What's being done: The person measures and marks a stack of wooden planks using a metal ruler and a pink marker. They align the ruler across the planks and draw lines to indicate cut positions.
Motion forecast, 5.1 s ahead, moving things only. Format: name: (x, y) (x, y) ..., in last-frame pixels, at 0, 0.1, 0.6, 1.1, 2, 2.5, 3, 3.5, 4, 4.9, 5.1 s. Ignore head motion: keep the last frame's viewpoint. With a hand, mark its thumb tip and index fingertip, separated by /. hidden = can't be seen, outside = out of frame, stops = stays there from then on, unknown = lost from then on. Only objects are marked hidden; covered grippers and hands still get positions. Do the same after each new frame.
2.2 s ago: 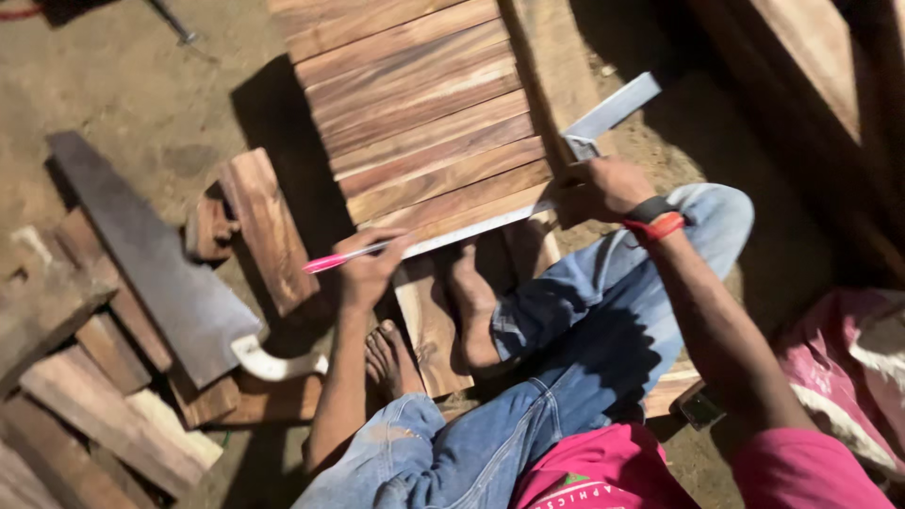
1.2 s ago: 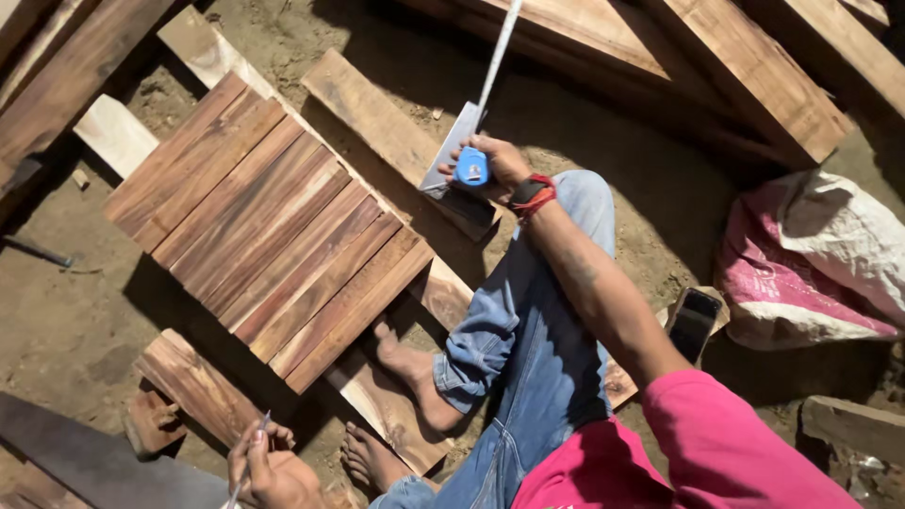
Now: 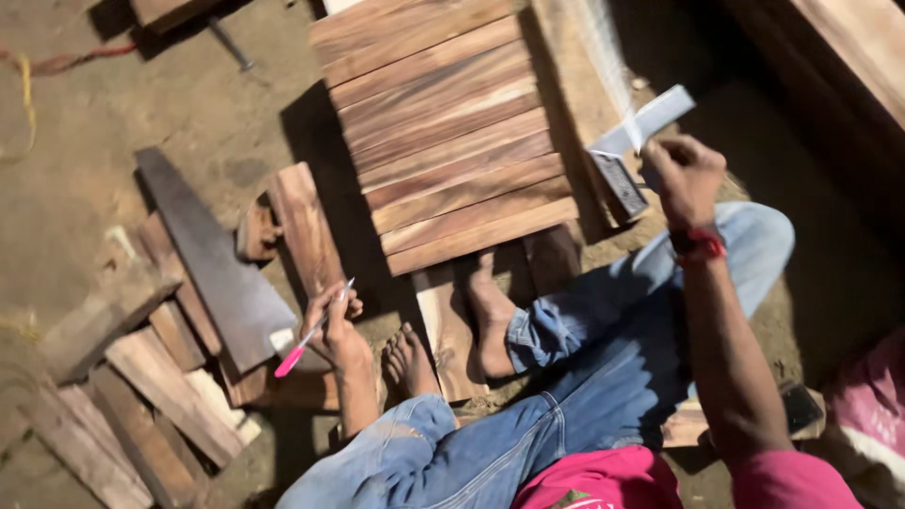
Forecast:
tape measure: (643, 150) (575, 190) (510, 244) (504, 236) (498, 236) (439, 103) (421, 27) (436, 43) (440, 43) (443, 30) (448, 29)
pink marker pen: (311, 332) (305, 337) (367, 306) (375, 299) (372, 298) (302, 174) (298, 101) (318, 120) (314, 121) (278, 88) (311, 67)
left hand: (338, 293)/(336, 285) (323, 295)/(325, 284) (390, 277)/(377, 265) (393, 267)/(380, 257) (388, 265)/(380, 260) (323, 135)/(315, 130) (319, 73)/(311, 70) (339, 94)/(331, 90) (340, 95)/(329, 87) (290, 30)/(295, 14) (358, 47)/(365, 49)
right hand: (648, 145)/(648, 143) (614, 188)/(613, 176) (556, 225)/(561, 215) (551, 217)/(558, 207) (557, 222)/(548, 211) (494, 87)/(504, 69) (485, 11)/(497, 1) (491, 24)/(507, 14) (500, 28)/(515, 20) (497, 6)/outside (498, 8)/outside

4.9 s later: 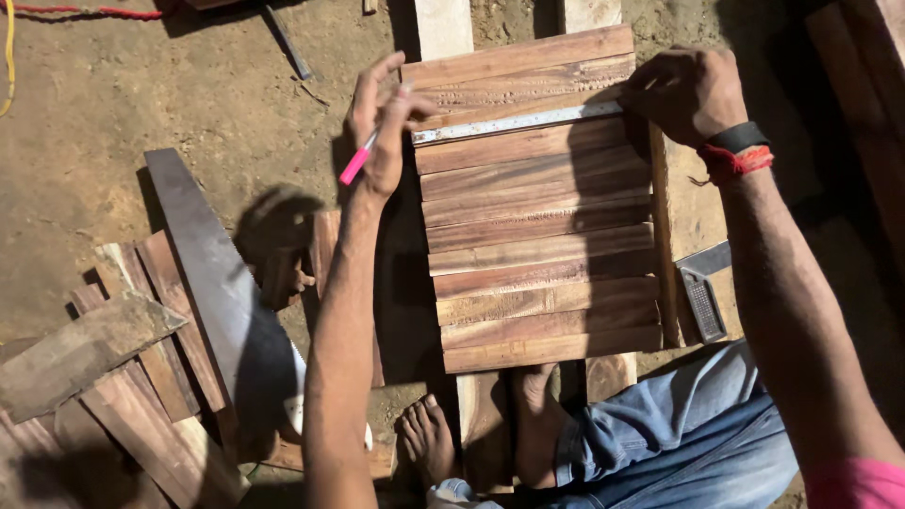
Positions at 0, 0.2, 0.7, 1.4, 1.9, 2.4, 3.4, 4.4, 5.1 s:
tape measure: (566, 115) (570, 114) (575, 115) (575, 117) (574, 117) (568, 116) (755, 277) stops
pink marker pen: (363, 153) (396, 118) (412, 101) (415, 102) (416, 103) (323, 168) (285, 412) (477, 377) (466, 364)
hand saw with white handle: (226, 304) (226, 304) (226, 304) (226, 304) (226, 304) (226, 304) (236, 311) (541, 242) (526, 240)
left hand: (398, 92)/(403, 67) (460, 109)/(463, 107) (466, 119)/(465, 116) (464, 122)/(463, 119) (464, 120)/(463, 119) (377, 133)/(376, 115) (255, 411)/(217, 401) (499, 377)/(503, 380) (510, 374)/(511, 367)
right hand: (628, 96)/(633, 84) (628, 97)/(632, 83) (628, 100)/(631, 79) (626, 97)/(629, 74) (627, 95)/(632, 77) (627, 103)/(640, 79) (644, 322)/(658, 295) (547, 295)/(574, 239) (530, 271)/(557, 224)

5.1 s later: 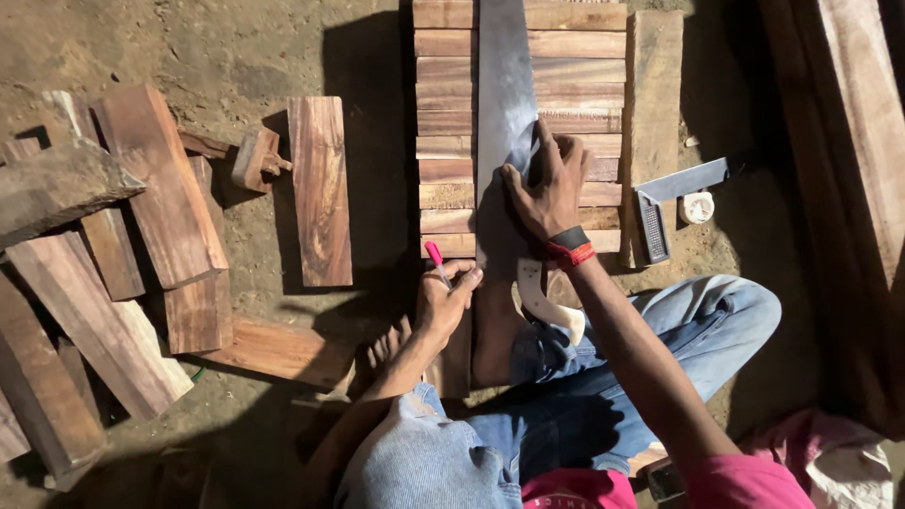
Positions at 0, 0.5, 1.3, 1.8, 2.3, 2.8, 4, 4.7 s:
hand saw with white handle: (506, 148) (508, 145) (507, 127) (509, 155) (508, 154) (510, 157) (509, 150) (507, 146)
right hand: (509, 169)/(541, 117) (514, 170)/(538, 125) (504, 155)/(527, 112) (464, 47)/outside (471, 43)/outside (471, 45)/outside (470, 47)/(491, 0) (487, 26)/outside

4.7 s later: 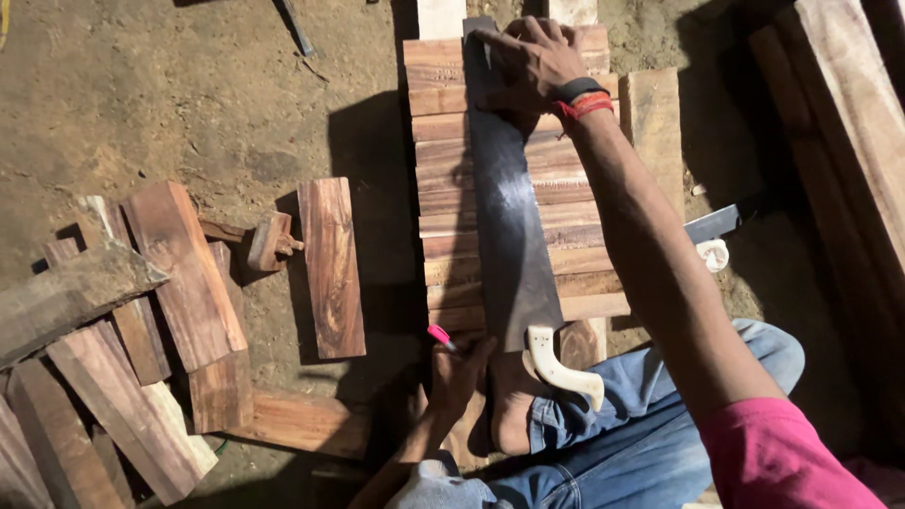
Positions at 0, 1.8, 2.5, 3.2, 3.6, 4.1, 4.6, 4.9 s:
pink marker pen: (443, 338) (447, 336) (443, 43) (446, 67) (459, 183) (460, 60) (476, 281) (464, 213)
left hand: (492, 341)/(495, 341) (465, 330)/(465, 346) (465, 26)/(456, 18) (465, 60)/(467, 56) (479, 172)/(477, 163) (472, 84)/(466, 96) (490, 257)/(492, 242) (487, 209)/(482, 216)
right hand: (482, 105)/(473, 21) (494, 144)/(477, 27) (490, 148)/(473, 28) stops

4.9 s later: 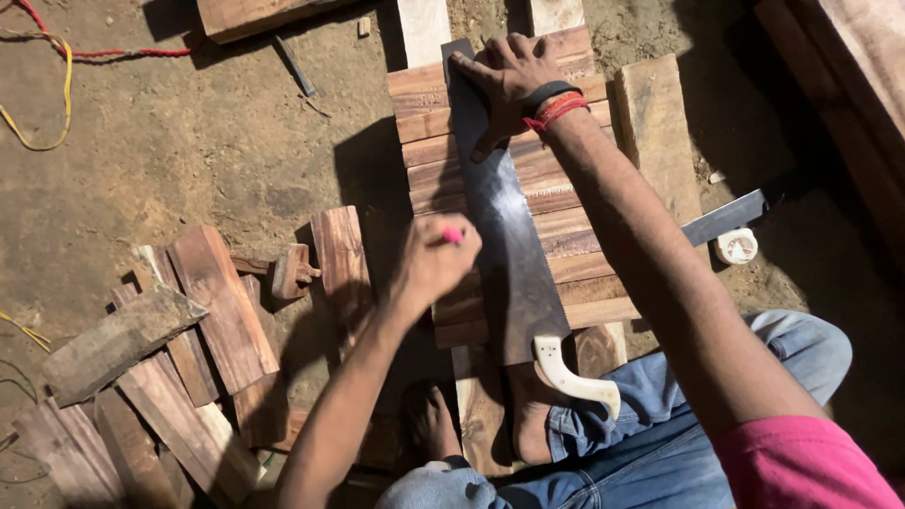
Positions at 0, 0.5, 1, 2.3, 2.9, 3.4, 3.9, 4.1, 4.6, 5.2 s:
pink marker pen: (452, 235) (476, 344) (473, 369) (482, 394) (457, 355) (483, 407) (461, 360) (470, 350) (323, 400) (271, 386)
hand saw with white handle: (505, 226) (505, 224) (505, 221) (506, 221) (505, 223) (505, 224) (505, 226) (505, 226) (345, 242) (276, 275)
left hand: (474, 229)/(471, 236) (485, 310)/(485, 297) (486, 339)/(481, 332) (481, 377)/(486, 351) (485, 344)/(474, 351) (481, 373)/(483, 364) (484, 361)/(503, 382) (507, 361)/(516, 374) (363, 386)/(361, 400) (291, 372)/(296, 377)

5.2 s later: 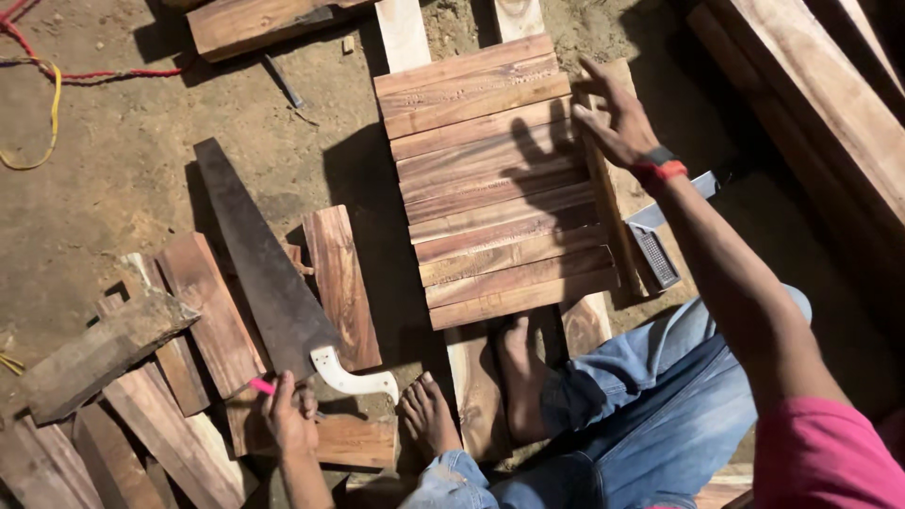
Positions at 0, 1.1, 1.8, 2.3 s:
pink marker pen: (266, 387) (262, 377) (466, 335) (480, 335)
hand saw with white handle: (269, 276) (270, 266) (523, 205) (505, 215)
left hand: (285, 372)/(291, 378) (284, 365)/(285, 367) (499, 349)/(486, 347) (509, 345)/(504, 346)
right hand: (572, 107)/(583, 51) (669, 218)/(689, 188) (582, 76)/(548, 58) (487, 122)/(491, 117)

